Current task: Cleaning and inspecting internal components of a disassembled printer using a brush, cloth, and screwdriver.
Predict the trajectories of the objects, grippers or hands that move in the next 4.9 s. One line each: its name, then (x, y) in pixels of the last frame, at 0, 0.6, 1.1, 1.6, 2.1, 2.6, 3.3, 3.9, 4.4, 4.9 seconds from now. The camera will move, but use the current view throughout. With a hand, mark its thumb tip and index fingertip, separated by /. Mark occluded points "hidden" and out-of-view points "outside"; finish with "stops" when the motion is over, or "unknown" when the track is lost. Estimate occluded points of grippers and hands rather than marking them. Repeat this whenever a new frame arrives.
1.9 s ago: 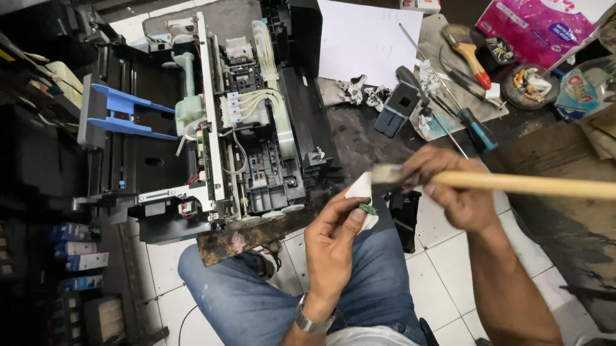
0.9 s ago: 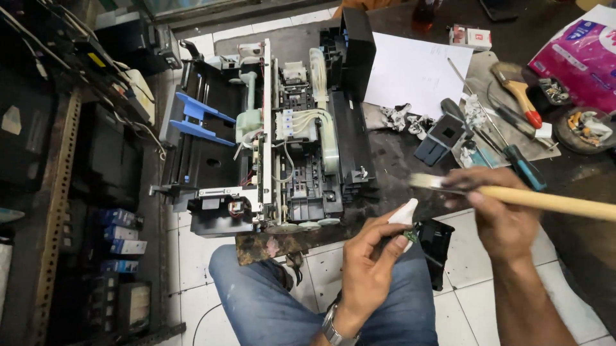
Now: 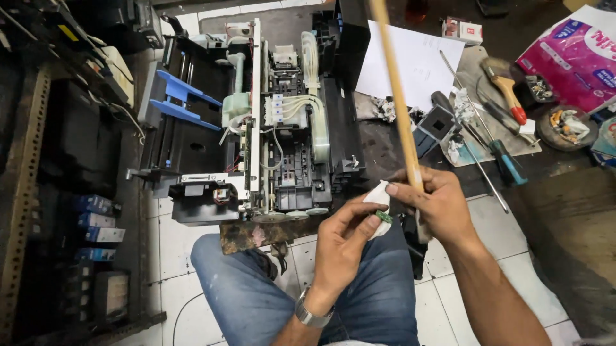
long wooden-handled paintbrush: (404, 130) (445, 105) (474, 222) (480, 218) (478, 224) (484, 224) (443, 163) (452, 154) (479, 213) (476, 191)
small green circuit board: (383, 216) (347, 228) (352, 232) (358, 228) (355, 230) (354, 229) (359, 226) (360, 224) (354, 221) (357, 225)
white tissue with green stains: (378, 200) (372, 139) stops
left hand: (378, 221)/(383, 209) (339, 237)/(340, 217) (348, 241)/(349, 225) (355, 235)/(349, 210) (348, 236)/(346, 215) (346, 235)/(344, 213) (354, 236)/(351, 215) (351, 232)/(352, 208) (344, 226)/(348, 205) (347, 228)/(353, 209)
right hand: (393, 193)/(393, 186) (432, 129)/(429, 125) (451, 237)/(462, 208) (462, 232)/(475, 203) (460, 235)/(468, 210) (463, 228)/(467, 213) (375, 244)/(379, 229) (376, 250)/(380, 229) (445, 206)/(477, 202) (461, 193)/(486, 173)

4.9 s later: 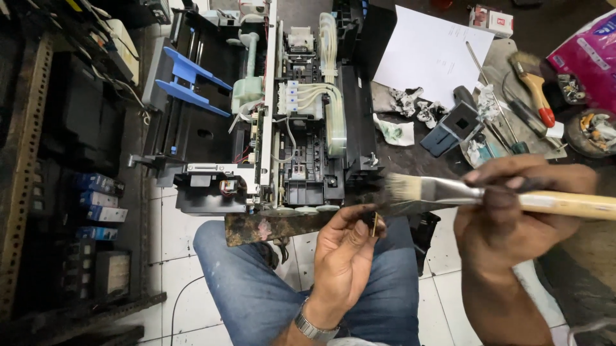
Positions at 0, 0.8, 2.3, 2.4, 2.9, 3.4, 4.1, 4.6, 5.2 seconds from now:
long wooden-handled paintbrush: (515, 200) (503, 232) (416, 144) stops
small green circuit board: (374, 224) (378, 221) (348, 223) (343, 224) (327, 232) (334, 231) (344, 234) (350, 237) (349, 234)
white tissue with green stains: (396, 132) (396, 132) (396, 132) (386, 127) (379, 124) (416, 171) (334, 209) (346, 202) (346, 206)
left hand: (364, 226)/(370, 207) (381, 234)/(374, 211) (342, 234)/(335, 209) (339, 235)/(332, 208) (323, 241)/(318, 214) (324, 237)/(330, 212) (340, 240)/(340, 223) (340, 233)/(345, 219) (342, 233)/(347, 219)
right hand: (498, 202)/(526, 181) (491, 237)/(505, 222) (407, 152)/(417, 134) (403, 145)/(408, 128) (401, 138)/(407, 122) (427, 196)/(439, 189) (358, 251)/(362, 232) (362, 230)/(367, 220) (363, 236)/(368, 222)

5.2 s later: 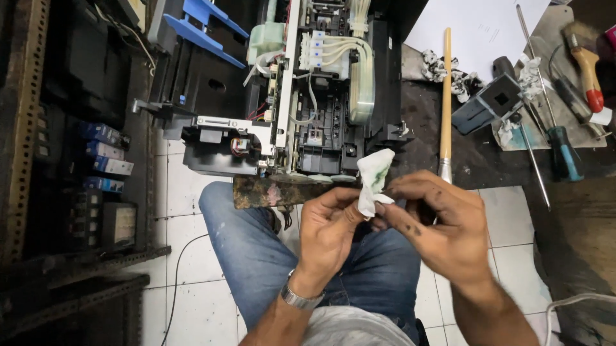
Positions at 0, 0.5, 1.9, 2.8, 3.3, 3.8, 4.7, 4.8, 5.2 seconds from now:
small green circuit board: (369, 211) (370, 208) (387, 216) (390, 210) (376, 207) (376, 225) (375, 214) (385, 221) (413, 219)
white tissue with green stains: (373, 182) (438, 174) (399, 226) (401, 222) (421, 206) (400, 224) (413, 225) (420, 216) (417, 203)
left hand: (360, 210)/(367, 196) (355, 207)/(361, 194) (391, 230)/(383, 208) (392, 225)/(385, 208) (382, 222)/(373, 201) (383, 237)/(374, 225) (372, 222)/(372, 206) (386, 231)/(387, 213) (412, 230)/(414, 215)
right hand: (384, 215)/(392, 200) (434, 200)/(455, 199) (406, 226)/(406, 212) (405, 216)/(407, 205) (421, 226)/(424, 208) (393, 241)/(400, 222) (415, 226)/(417, 202) (418, 217)/(424, 198) (429, 196)/(429, 183)

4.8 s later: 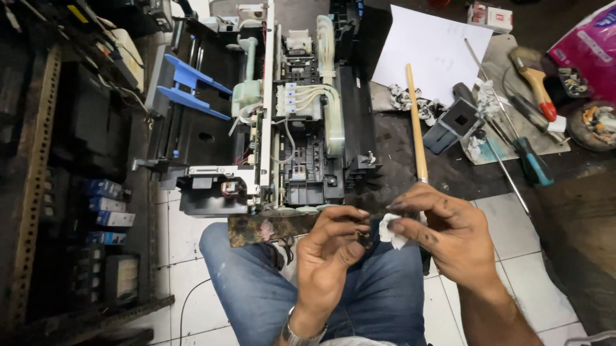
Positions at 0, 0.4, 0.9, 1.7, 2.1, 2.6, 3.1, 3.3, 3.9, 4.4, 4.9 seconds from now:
small green circuit board: (362, 237) (388, 233) (403, 232) (385, 215) (394, 225) (385, 217) (384, 216) (389, 219) (396, 227) (399, 229) (405, 229)
white tissue with green stains: (394, 230) (392, 218) (404, 211) (401, 223) (402, 228) (397, 224) (422, 236) (422, 233) (428, 234) (425, 233) (435, 232)
left hand: (364, 247)/(363, 230) (388, 244)/(389, 230) (403, 239)/(404, 225) (389, 228)/(388, 212) (395, 236)/(397, 220) (381, 226)/(385, 211) (383, 227)/(384, 212) (389, 230)/(387, 213) (396, 236)/(395, 220) (399, 239)/(399, 223) (401, 237)/(402, 222)
right hand: (395, 231)/(396, 213) (403, 210)/(402, 199) (417, 202)/(412, 191) (411, 220)/(409, 199) (411, 225)/(406, 207) (413, 220)/(411, 211) (413, 243)/(415, 224) (408, 242)/(416, 220) (408, 241)/(417, 219) (413, 246)/(422, 223) (416, 241)/(422, 222)

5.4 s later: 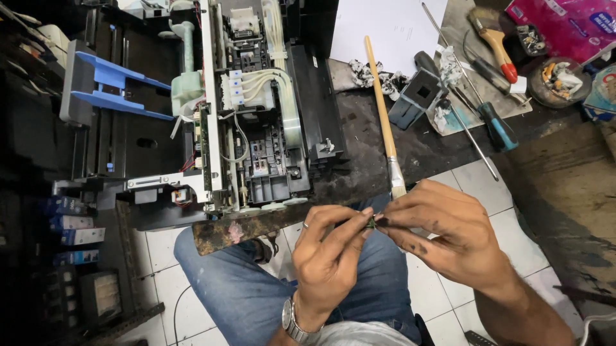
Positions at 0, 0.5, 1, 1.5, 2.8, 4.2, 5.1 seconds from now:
small green circuit board: (372, 222) (370, 216) (365, 215) (358, 218) (366, 222) (365, 218) (332, 212)
white tissue with green stains: (404, 232) (400, 237) (401, 239) (407, 226) (414, 229) (395, 226) (400, 176)
left hand: (366, 233)/(369, 214) (367, 231)/(369, 212) (368, 229)/(369, 208) (361, 231)/(363, 211) (364, 237)/(359, 220) (363, 235)/(358, 216) (331, 228)/(324, 195)
right hand: (385, 240)/(387, 225) (385, 231)/(387, 214) (388, 225)/(384, 212) (400, 220)/(403, 204) (382, 237)/(390, 222) (388, 233)/(394, 219) (399, 171)/(409, 157)

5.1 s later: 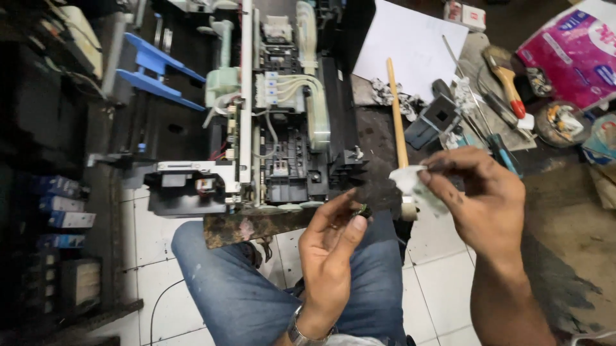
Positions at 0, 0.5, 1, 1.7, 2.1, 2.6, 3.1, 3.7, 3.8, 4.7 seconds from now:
small green circuit board: (362, 210) (360, 246) (358, 291) (300, 255) (312, 283) (304, 274) (273, 245) (280, 245) (286, 246) (185, 207)
white tissue with green stains: (420, 187) (367, 132) stops
left hand: (361, 225)/(355, 194) (340, 302)/(354, 274) (358, 306)/(349, 283) (291, 277)/(278, 252) (301, 305)/(294, 286) (292, 293)/(289, 273) (241, 275)/(243, 269) (269, 267)/(257, 245) (282, 268)/(272, 242) (187, 215)/(180, 212)
right hand: (425, 181)/(437, 169) (399, 151)/(408, 134) (396, 243)/(402, 226) (318, 268)/(323, 249) (333, 292)/(345, 276) (317, 287)/(325, 270) (285, 258)/(288, 243) (299, 255)/(303, 241) (302, 256)/(305, 243) (359, 250)/(362, 237)

